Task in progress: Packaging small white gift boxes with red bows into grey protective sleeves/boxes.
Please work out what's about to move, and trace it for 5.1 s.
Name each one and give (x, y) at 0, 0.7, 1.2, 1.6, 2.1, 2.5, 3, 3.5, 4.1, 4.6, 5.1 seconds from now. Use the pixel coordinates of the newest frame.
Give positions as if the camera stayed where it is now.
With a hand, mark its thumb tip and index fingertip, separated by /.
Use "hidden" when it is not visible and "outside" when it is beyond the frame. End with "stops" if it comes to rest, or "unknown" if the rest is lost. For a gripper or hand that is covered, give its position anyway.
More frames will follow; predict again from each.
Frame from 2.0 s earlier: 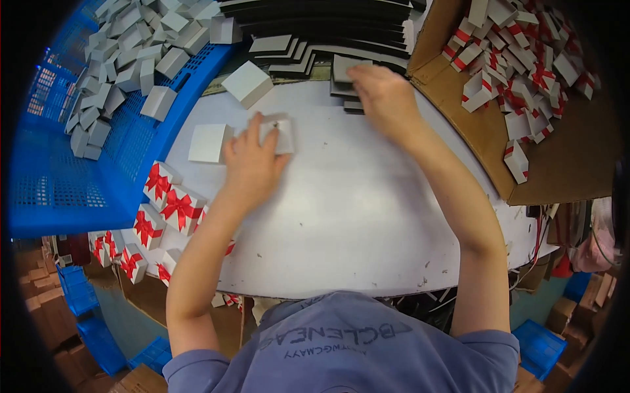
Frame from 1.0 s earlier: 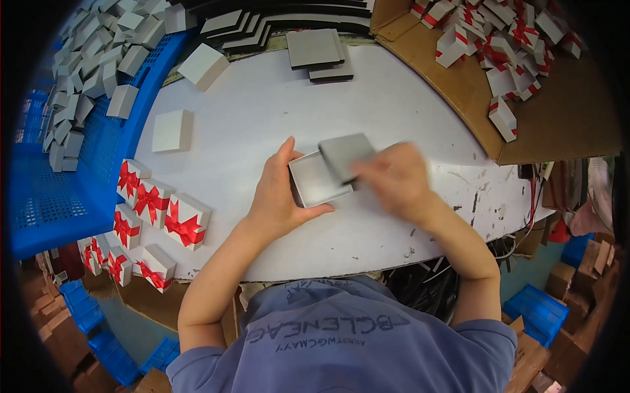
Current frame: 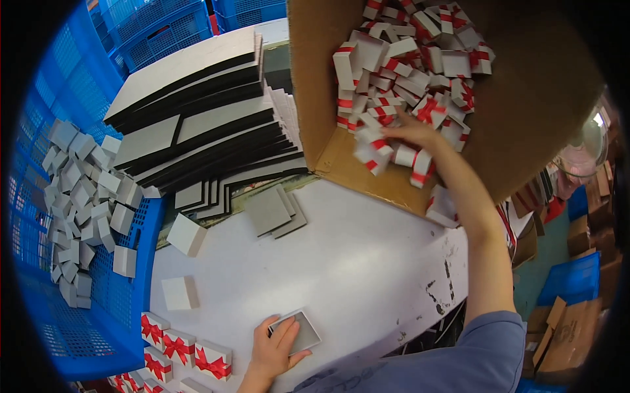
white box base: (296, 332) (279, 322) (288, 328) (225, 343) hidden hidden hidden hidden hidden hidden hidden
grey foam pad: (298, 333) (280, 322) hidden hidden hidden hidden hidden hidden hidden hidden hidden
white lid with red bow: hidden (332, 255) (289, 324) (222, 341) hidden hidden hidden hidden hidden hidden hidden
white box base: (180, 293) (180, 293) (180, 293) (180, 293) (180, 293) (180, 293) (180, 293) (208, 308) (248, 324) (243, 329) (264, 339)
white lid with red bow: hidden (301, 231) (301, 231) (301, 231) (301, 231) (301, 231) (301, 231) (301, 231) (301, 231) (301, 258) (260, 338)
white gift box with red bow: (154, 328) (154, 328) (154, 328) (154, 328) (154, 328) (157, 372) hidden hidden hidden hidden hidden
white gift box with red bow: (178, 347) (178, 347) (178, 347) (178, 347) (178, 347) outside hidden hidden hidden hidden hidden
white gift box with red bow: (213, 361) (213, 361) (213, 361) (191, 374) hidden hidden hidden hidden hidden hidden hidden
white gift box with red bow: (157, 365) (157, 365) (157, 365) (157, 365) (157, 365) outside hidden hidden hidden hidden hidden
white gift box with red bow: (122, 384) (122, 384) (122, 384) (122, 384) (122, 384) outside hidden hidden hidden hidden hidden
left hand: (310, 350)/(297, 326) (289, 343)/(267, 322) (295, 340)/(274, 307) (241, 356)/(204, 341) outside (116, 344)/(104, 338) outside/(124, 392) (188, 303)/(186, 270) (262, 338)/(225, 296) (257, 349)/(252, 326) (266, 348)/(252, 314)
right hand: (381, 131)/(398, 104) (331, 248)/(334, 239) (295, 323)/(276, 298) (302, 319)/(283, 291) (210, 356)/(181, 320) (189, 385)/(166, 356) outside (284, 232)/(279, 197) (272, 332)/(256, 329) (317, 274)/(296, 240) (284, 348)/(256, 329)

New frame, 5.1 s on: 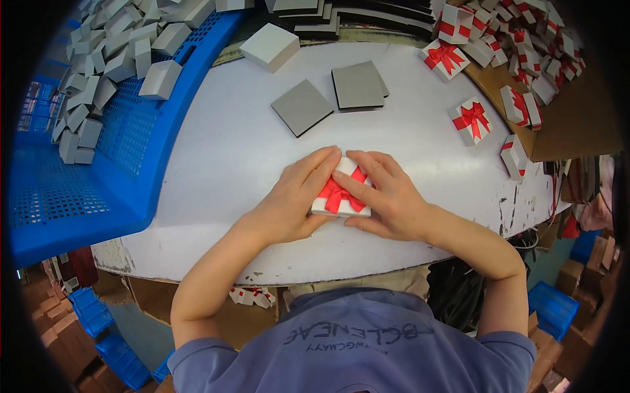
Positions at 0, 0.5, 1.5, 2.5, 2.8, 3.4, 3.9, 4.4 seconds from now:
white lid with red bow: (343, 189) (340, 198) hidden (175, 193) stops
white box base: (270, 46) (270, 46) (280, 44) (353, 175) (318, 189) hidden hidden hidden
grey foam pad: (302, 108) (302, 108) (347, 102) hidden hidden hidden hidden hidden
white lid with red bow: (471, 121) (471, 121) (471, 121) (357, 167) (322, 181) (203, 176) stops
white box base: (159, 80) (159, 80) (159, 80) (159, 80) (159, 80) (157, 82) (348, 154) (326, 170)
grey foam pad: (356, 85) (356, 85) (356, 85) (356, 85) (356, 85) (396, 92) (375, 139) (328, 166)
left hand: (326, 214)/(339, 155) (318, 221)/(345, 166) (286, 59)/(264, 15) (345, 196)/(357, 134) (299, 213)/(314, 152) (175, 85)/(145, 70) (356, 182)/(334, 103) (323, 207)/(348, 171)
right hand: (354, 216)/(339, 176) (360, 232)/(342, 202) (366, 125)/(349, 104) (359, 201)/(356, 154) (356, 210)/(343, 158) (391, 123)/(390, 85) (392, 179)/(378, 162) (439, 74)/(468, 54)

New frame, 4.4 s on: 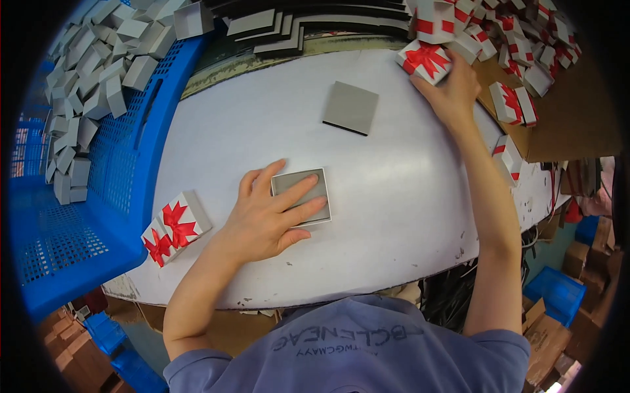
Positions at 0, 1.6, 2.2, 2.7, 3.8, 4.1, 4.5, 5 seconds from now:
grey foam pad: (350, 108) (349, 121) (346, 118) (341, 116) (341, 95) (426, 106) (335, 245) (305, 245)
white box base: hidden hidden hidden hidden (291, 180) (320, 245) (330, 244) (304, 244)
white lid with red bow: hidden (421, 65) (421, 65) (421, 65) (421, 65) (421, 65) (421, 65) (404, 74)
left hand: (301, 235)/(320, 200) (28, 179)/(35, 187) (46, 136)/(59, 141) (94, 77)/(115, 72) (283, 199)/(298, 128) (330, 261)/(328, 207) (338, 269)/(307, 212) (308, 270)/(319, 246)
right hand: (415, 77)/(447, 50) (351, 143)/(344, 95) (360, 141)/(350, 91) (354, 144)/(346, 95) (350, 119)/(352, 96) (424, 133)/(423, 116) (361, 273)/(346, 264) (391, 97)/(396, 82)

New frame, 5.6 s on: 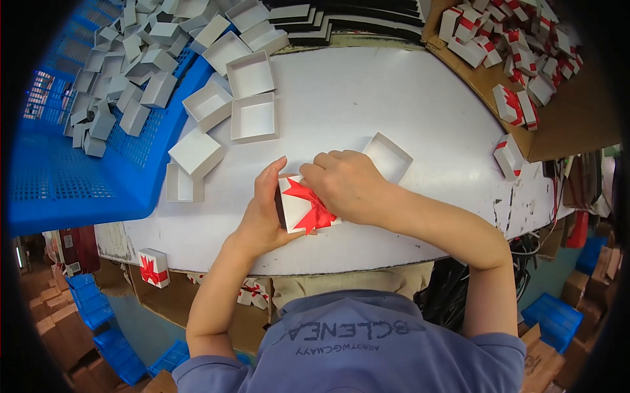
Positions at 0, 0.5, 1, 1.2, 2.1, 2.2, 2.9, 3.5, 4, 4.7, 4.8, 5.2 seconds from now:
white box base: (298, 205) (296, 206) (312, 219) (251, 226) hidden hidden hidden hidden hidden hidden hidden hidden
white lid with red bow: (309, 203) (307, 199) (310, 214) (246, 222) (182, 231) stops
white box base: (388, 158) (388, 158) (388, 158) (377, 165) (273, 189) (273, 189) (273, 189) (317, 211) (354, 187) (346, 224) (354, 228) (354, 232)
grey foam pad: hidden hidden hidden hidden hidden hidden hidden (364, 92) (409, 172) (345, 223) (354, 227) hidden
white lid with red bow: (509, 156) (509, 156) (509, 156) (509, 156) (509, 156) (509, 156) (509, 156) (509, 156) (509, 156) (452, 176) (396, 204) (357, 229)
bunch of grey foam strips: hidden hidden outside outside outside outside (388, 65) (378, 71) stops
left hand: (313, 230)/(276, 164) (313, 229)/(264, 169) (310, 236)/(298, 181) (268, 251)/(238, 197) outside outside (258, 40)/outside (318, 233)/(316, 184) (346, 205)/(348, 138) (335, 249)/(352, 214) (346, 250)/(343, 196) (348, 246)/(357, 196)
right hand: (315, 187)/(318, 181) (325, 226)/(303, 161) (328, 238)/(308, 183) (362, 202)/(363, 146) outside outside (381, 98)/(364, 74) (383, 112)/(363, 99) (420, 198)/(413, 182) (459, 179)/(454, 165) (416, 181)/(399, 175) (366, 208)/(362, 191)

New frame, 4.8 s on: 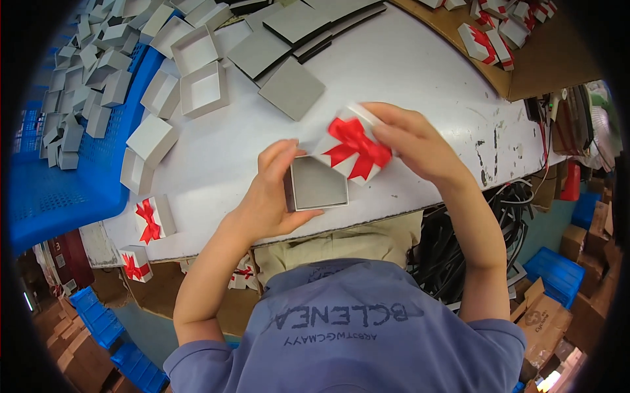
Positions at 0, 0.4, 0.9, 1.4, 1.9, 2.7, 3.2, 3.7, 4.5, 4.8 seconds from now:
white lid with red bow: (354, 144) (321, 182) (135, 246) stops
white box base: (203, 89) (203, 89) (203, 89) (316, 188) (290, 177) (195, 209) hidden hidden hidden hidden
grey foam pad: (292, 88) (292, 88) (291, 87) (329, 173) (290, 178) hidden hidden hidden hidden hidden
white lid with red bow: (477, 43) (477, 43) (477, 43) (477, 43) (459, 40) (198, 204) (122, 241) stops
white box base: (152, 140) (152, 140) (152, 140) (152, 140) (152, 140) (152, 140) (169, 128) (253, 159) (314, 154) (254, 163)
grey foam pad: hidden hidden hidden hidden hidden (265, 50) (261, 46) (255, 160) hidden hidden
white lid with red bow: hidden hidden hidden hidden hidden hidden hidden hidden (313, 147) (250, 158)
left hand: (318, 210)/(298, 147) (320, 206)/(318, 149) (210, 138)/(195, 98) (324, 210)/(321, 149) (299, 207)/(296, 166) (210, 224)/(173, 187) (187, 149)/(156, 105) (270, 197)/(265, 161) (318, 180)/(302, 113) (262, 189)/(234, 143)
right hand: (379, 123)/(360, 120) (330, 161)/(323, 143) (313, 111)/(307, 95) (341, 204)/(339, 198) (446, 57)/(466, 41) (287, 57)/(273, 41) (295, 54)/(278, 48) (341, 122)/(326, 99) (346, 184)/(313, 147) (323, 143)/(277, 116)

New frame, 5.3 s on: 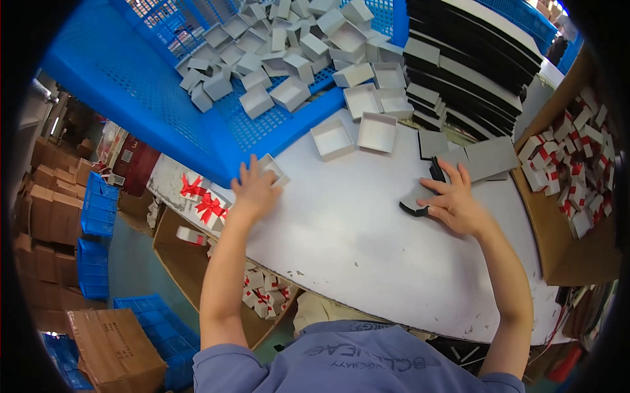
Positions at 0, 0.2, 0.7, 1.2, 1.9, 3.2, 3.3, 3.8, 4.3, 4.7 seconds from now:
white lid with red bow: (274, 225) (242, 220) stops
white box base: (272, 172) (336, 213) (379, 235) (375, 275) (375, 277) (377, 240) (375, 239) hidden hidden hidden
grey foam pad: (417, 201) (400, 199) (369, 235) (359, 277) (365, 278) hidden hidden hidden hidden hidden
white lid with red bow: hidden hidden hidden hidden hidden (375, 236) (374, 234) (321, 210) (265, 184) (265, 184)
white box base: (333, 140) (333, 140) (333, 140) (333, 140) (333, 140) (333, 140) (333, 140) (333, 140) (368, 207) (348, 219)
grey foam pad: hidden hidden hidden hidden hidden (437, 157) (437, 157) (437, 157) (402, 179) (348, 219)
left hand: (281, 194)/(272, 180) (339, 231)/(341, 194) (351, 266)/(371, 248) (351, 301)/(356, 280) (356, 299)/(366, 276) (364, 257)/(375, 206) (363, 256)/(373, 205) (324, 199)/(319, 156) (367, 231)/(361, 183) (331, 245)/(356, 223)
right hand: (432, 208)/(423, 197) (417, 218)/(408, 203) (513, 203)/(528, 189) (592, 190)/(582, 199) (569, 190)/(568, 185) (372, 269)/(376, 218) (371, 267)/(374, 217) (441, 195)/(442, 166) (428, 195)/(420, 184) (425, 259)/(427, 213)

